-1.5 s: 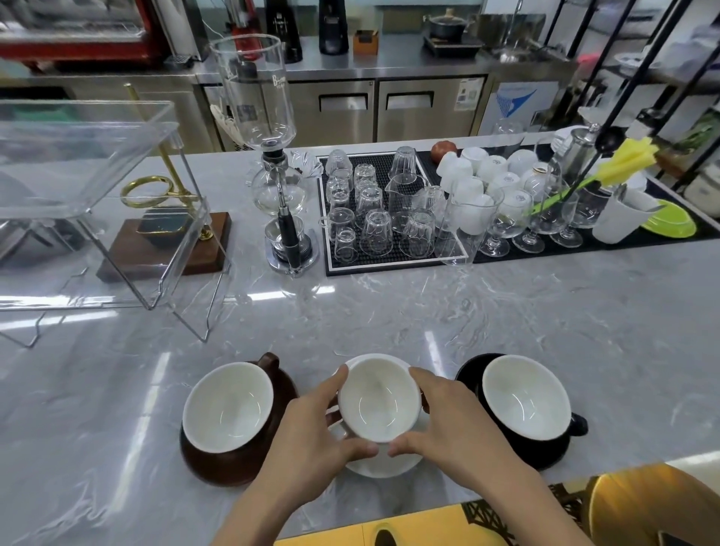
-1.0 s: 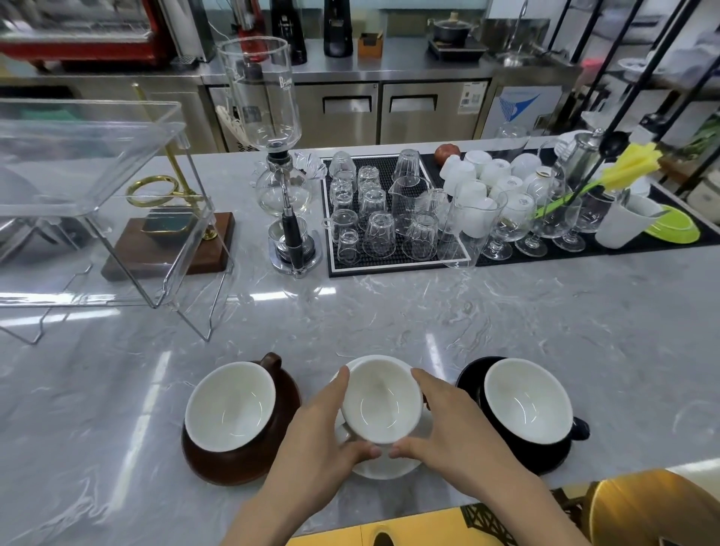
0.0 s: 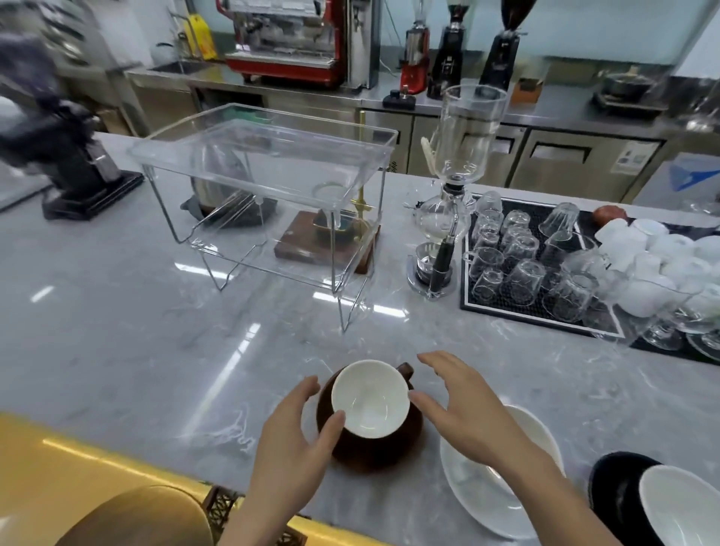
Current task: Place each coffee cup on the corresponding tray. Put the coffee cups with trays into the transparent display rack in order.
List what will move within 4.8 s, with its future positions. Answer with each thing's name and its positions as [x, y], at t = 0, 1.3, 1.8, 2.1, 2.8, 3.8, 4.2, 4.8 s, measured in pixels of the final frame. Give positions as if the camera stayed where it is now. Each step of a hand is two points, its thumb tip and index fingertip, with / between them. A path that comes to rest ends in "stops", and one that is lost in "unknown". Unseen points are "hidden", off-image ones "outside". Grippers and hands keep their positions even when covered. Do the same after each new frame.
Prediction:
brown cup with white interior: [371, 401] [365, 380] [339, 284] [292, 113] [304, 98] [309, 138] [311, 139] [314, 135]
brown saucer: [370, 426] [357, 392] [317, 261] [263, 99] [296, 133] [305, 167] [305, 168] [314, 164]
left hand: [343, 413]/[319, 375] [327, 409]/[314, 380] [276, 347]/[265, 262] [235, 172]/[213, 105] [250, 83]/[245, 105] [265, 121]/[253, 143] [264, 109]/[245, 141] [247, 92]/[282, 128]
right hand: [409, 389]/[415, 350] [398, 370]/[392, 344] [400, 282]/[386, 201] [340, 86]/outside [339, 79]/[337, 84] [341, 120]/[349, 129] [328, 106]/[344, 109] [397, 111]/[403, 131]

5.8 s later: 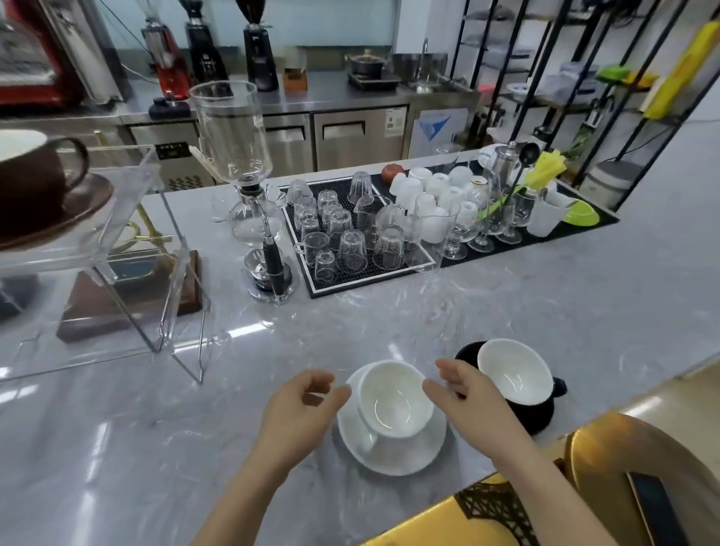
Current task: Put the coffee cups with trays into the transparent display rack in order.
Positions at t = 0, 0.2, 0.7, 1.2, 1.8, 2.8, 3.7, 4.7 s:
white cup: [395, 401] [395, 401] [395, 400] [379, 406] [226, 454] outside [21, 283] [12, 290]
white saucer: [391, 427] [391, 427] [392, 424] [379, 426] [234, 438] outside [41, 314] [30, 313]
left hand: [346, 388]/[337, 381] [369, 398]/[343, 383] [372, 409]/[353, 403] [355, 420]/[352, 409] [197, 490]/[190, 443] outside outside outside
right hand: [423, 380]/[434, 356] [417, 397]/[438, 371] [414, 406]/[424, 408] [401, 407]/[412, 408] [261, 443]/[276, 406] outside [52, 250]/[91, 263] outside/[19, 290]

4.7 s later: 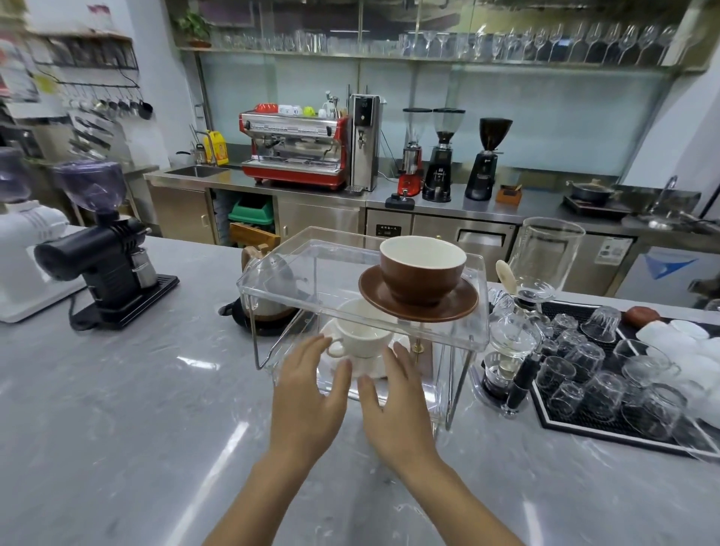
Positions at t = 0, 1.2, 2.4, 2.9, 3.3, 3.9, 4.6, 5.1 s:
left hand: [346, 362]/[336, 340] outside/[552, 524] outside outside outside outside outside outside/[624, 519]
right hand: [363, 371]/[380, 338] outside outside outside outside outside outside outside

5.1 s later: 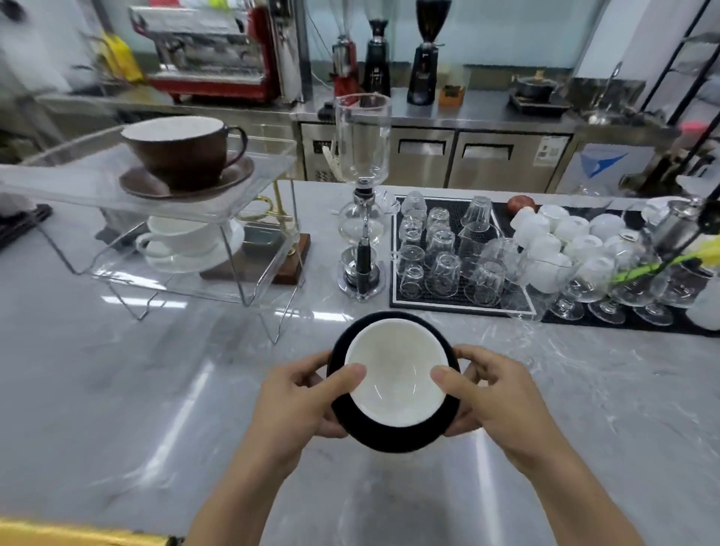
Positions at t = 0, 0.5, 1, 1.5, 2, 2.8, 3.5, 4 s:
black cup with white interior: [397, 373] [234, 292] [40, 135] outside [28, 36] [113, 110] [114, 117] [111, 121]
black saucer: [394, 385] [248, 300] [80, 158] outside [46, 66] [126, 142] [127, 149] [124, 150]
left hand: [361, 372]/[352, 350] [197, 302]/[194, 267] [35, 167]/[34, 137] outside outside/[4, 64] [79, 98]/[74, 135] [76, 102]/[67, 136] [74, 104]/[61, 142]
right hand: [431, 369]/[437, 350] [292, 292]/[293, 258] [102, 136]/[109, 92] outside [71, 36]/[94, 43] [143, 102]/[168, 119] [142, 105]/[181, 121] [137, 105]/[178, 124]

